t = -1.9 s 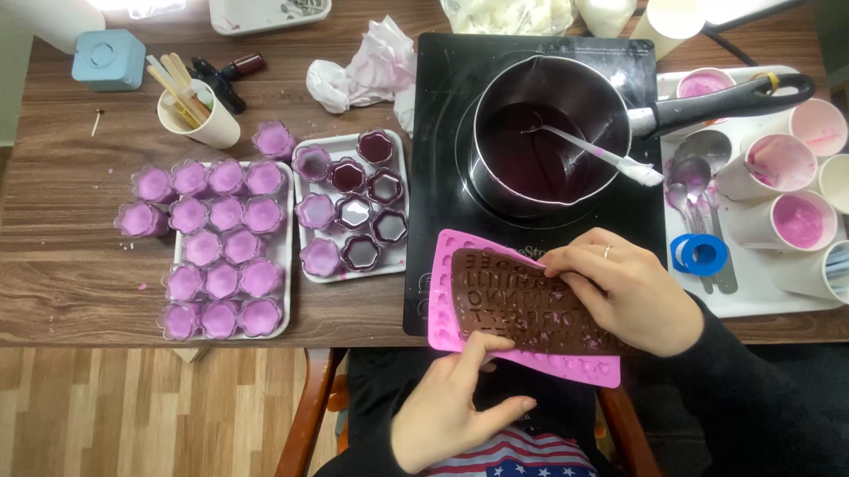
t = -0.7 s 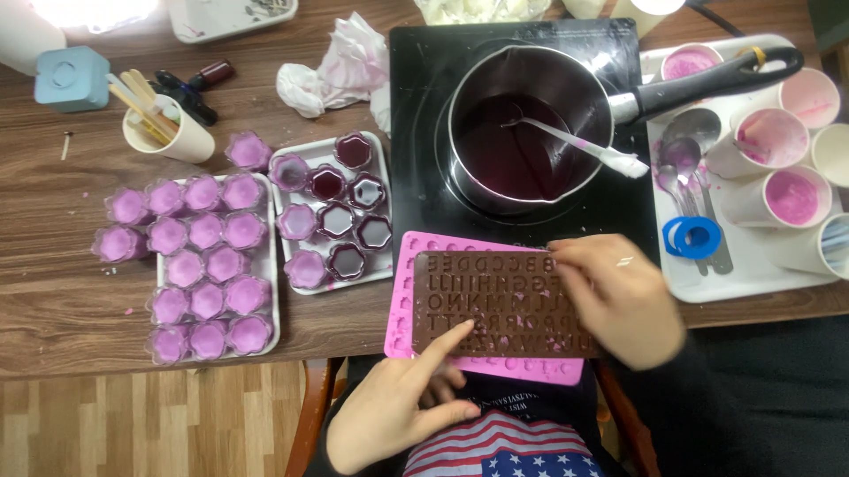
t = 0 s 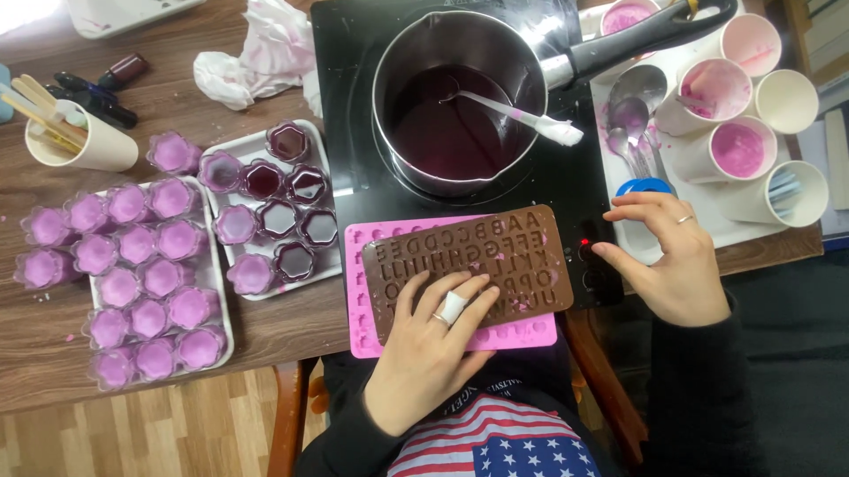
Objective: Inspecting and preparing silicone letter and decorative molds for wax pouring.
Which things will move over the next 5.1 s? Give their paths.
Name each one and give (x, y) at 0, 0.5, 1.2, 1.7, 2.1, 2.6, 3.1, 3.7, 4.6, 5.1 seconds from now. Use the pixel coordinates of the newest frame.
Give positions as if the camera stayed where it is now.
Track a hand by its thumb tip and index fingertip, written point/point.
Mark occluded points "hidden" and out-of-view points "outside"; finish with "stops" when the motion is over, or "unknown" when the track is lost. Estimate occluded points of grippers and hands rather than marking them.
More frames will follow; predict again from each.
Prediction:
brown silicone alphabet mold: (468, 276) (467, 272) (460, 279) (456, 293) (461, 300) (463, 309) (472, 303) (507, 282) (455, 266) (468, 273)
pink silicone decorative shapes mold: (451, 285) (451, 285) (444, 290) (449, 291) (453, 295) (445, 310) (425, 315) (421, 297) (420, 305) (420, 305)
left hand: (489, 355)/(493, 288) (492, 347)/(477, 283) (382, 307)/(344, 263) (350, 298)/(333, 267) (351, 296)/(339, 262) (367, 320)/(355, 299) (357, 309)/(339, 280) (373, 297)/(334, 261) (389, 306)/(350, 243) (377, 315)/(348, 250)
right hand: (599, 249)/(612, 219) (594, 249)/(606, 219) (550, 263)/(555, 222) (550, 268)/(556, 227) (555, 267)/(556, 234) (551, 264)/(554, 233) (568, 257)/(575, 232) (628, 264)/(637, 268) (544, 246)/(553, 225) (568, 242)/(582, 215)

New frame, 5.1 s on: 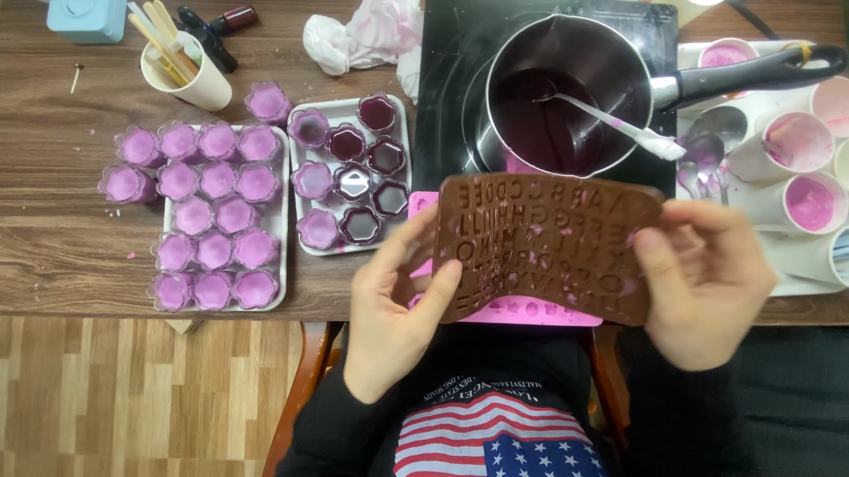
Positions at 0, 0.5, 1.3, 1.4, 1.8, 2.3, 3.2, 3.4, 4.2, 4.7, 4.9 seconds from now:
brown silicone alphabet mold: (547, 245) outside (616, 49) (611, 45) (606, 44) (594, 34) (591, 28) (592, 27) (595, 31) stops
left hand: (455, 266)/(439, 202) (501, 89)/outside (533, 97)/(582, 64) (556, 108)/(585, 7) (553, 88)/(585, 21) (539, 58)/(585, 10) (530, 59)/outside (538, 60)/outside (565, 66)/outside (563, 55)/(549, 56) (561, 58)/(546, 54)
right hand: (646, 235)/(665, 211) (706, 65)/(745, 52) (633, 103)/(671, 120) (612, 102)/(652, 126) (611, 83)/outside (612, 60)/(606, 30) (630, 62)/(620, 6) (626, 66)/(616, 7) (622, 72)/(617, 7) (629, 52)/(650, 36) (620, 58)/(642, 40)

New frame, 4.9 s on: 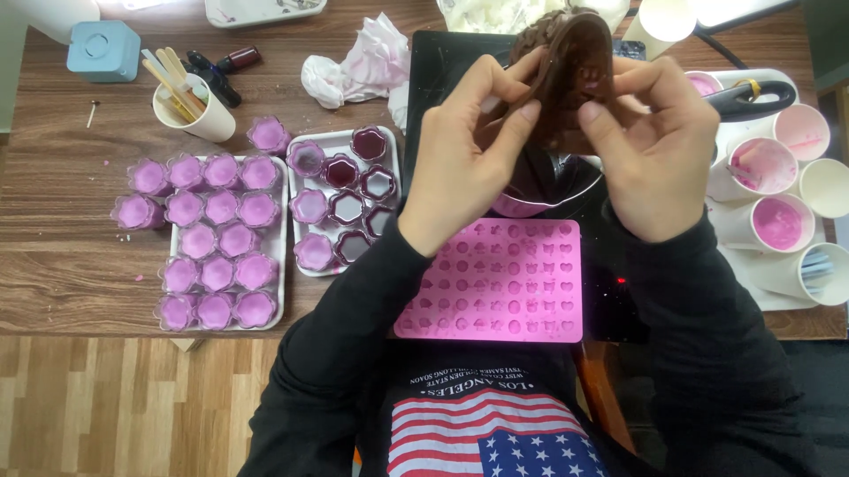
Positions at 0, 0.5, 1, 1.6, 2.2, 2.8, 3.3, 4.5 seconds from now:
brown silicone alphabet mold: (564, 80) (560, 88) (561, 87) (551, 93) (543, 102) (550, 93) (555, 95) (557, 93)
left hand: (532, 107)/(519, 103) (527, 113)/(516, 112) (523, 112)/(510, 113) (528, 117)/(513, 110) (563, 109)/(522, 56) (560, 114)/(516, 76) (543, 130)/(521, 67) (539, 137)/(534, 127)
right hand: (586, 107)/(603, 92) (581, 114)/(598, 99) (587, 114)/(602, 98) (571, 129)/(579, 112) (579, 111)/(565, 90) (581, 112)/(568, 96) (594, 108)/(581, 88) (596, 110)/(593, 93)

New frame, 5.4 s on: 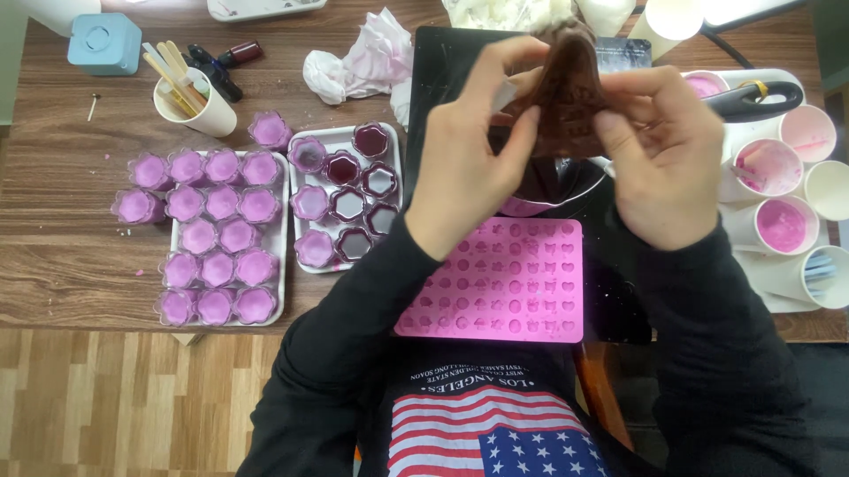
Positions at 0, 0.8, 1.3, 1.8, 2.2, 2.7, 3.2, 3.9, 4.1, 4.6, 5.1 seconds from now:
brown silicone alphabet mold: (568, 95) (574, 88) (569, 97) (596, 86) (581, 72) (576, 75) (583, 84) (581, 86) (577, 86) (572, 86) (564, 77)
left hand: (535, 107)/(535, 54) (535, 84)/(542, 56) (532, 89)/(538, 47) (528, 112)/(537, 62) (503, 67)/(527, 32) (507, 69)/(534, 41) (510, 69)/(530, 33) (521, 79)/(535, 41) (532, 88)/(553, 48) (530, 83)/(544, 42) (536, 99)/(526, 47)
right hand: (601, 115)/(605, 87) (624, 98)/(626, 94) (618, 104)/(623, 85) (688, 66)/(697, 61) (698, 49)/(694, 36) (681, 54)/(638, 55) (658, 59)/(635, 97) (656, 56)/(633, 97) (632, 60)/(617, 98) (624, 60)/(612, 98) (660, 52)/(630, 66)

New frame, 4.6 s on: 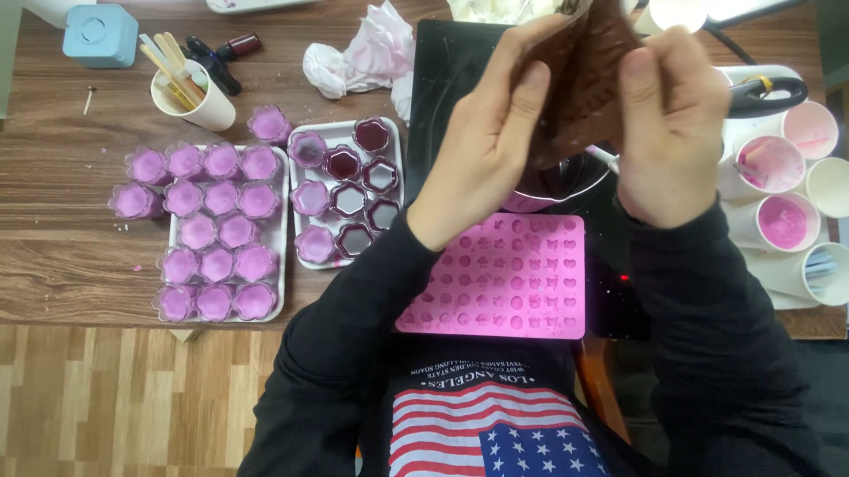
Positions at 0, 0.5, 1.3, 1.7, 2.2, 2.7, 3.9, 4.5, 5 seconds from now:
left hand: (539, 75)/(553, 33) (544, 93)/(534, 39) (545, 76)/(550, 24) (553, 83)/(554, 29) (550, 84)/(552, 37) (550, 84)/(554, 33) (547, 128)/(553, 28) (523, 99)/outside (538, 102)/(541, 9)
right hand: (636, 52)/(622, 92) (673, 45)/(640, 59) (604, 81)/(590, 30) (594, 90)/(586, 31) (603, 95)/(593, 33) (600, 95)/(598, 33) (598, 116)/(597, 54) (598, 111)/(619, 42) (598, 122)/(601, 51)

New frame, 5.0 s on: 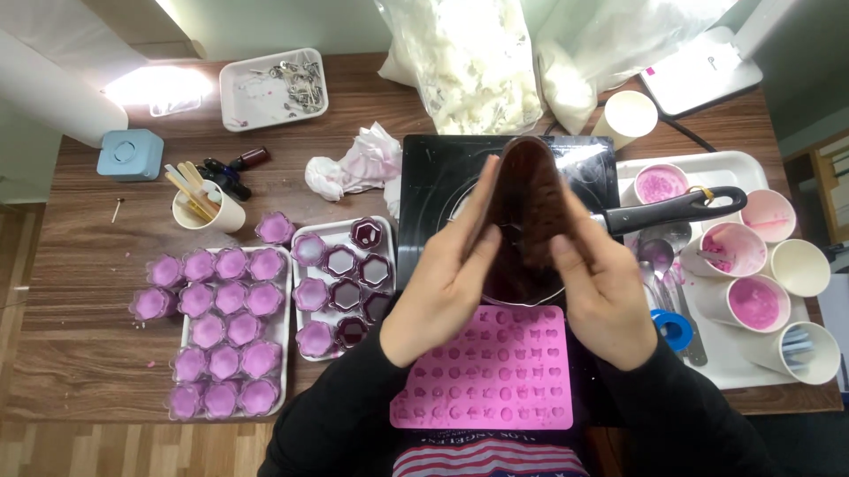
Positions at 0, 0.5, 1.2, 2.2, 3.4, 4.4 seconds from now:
brown silicone alphabet mold: (527, 205) (527, 203) (519, 199) (525, 199) (533, 197) (525, 285)
left hand: (496, 231)/(492, 153) (513, 237)/(496, 160) (524, 249)/(493, 165) (518, 249)/(492, 168) (422, 173)/(445, 149) (407, 312)/(407, 228)
right hand: (557, 238)/(553, 177) (546, 252)/(544, 185) (527, 265)/(524, 190) (537, 263)/(537, 188) (647, 173)/(619, 127) (635, 267)/(604, 199)

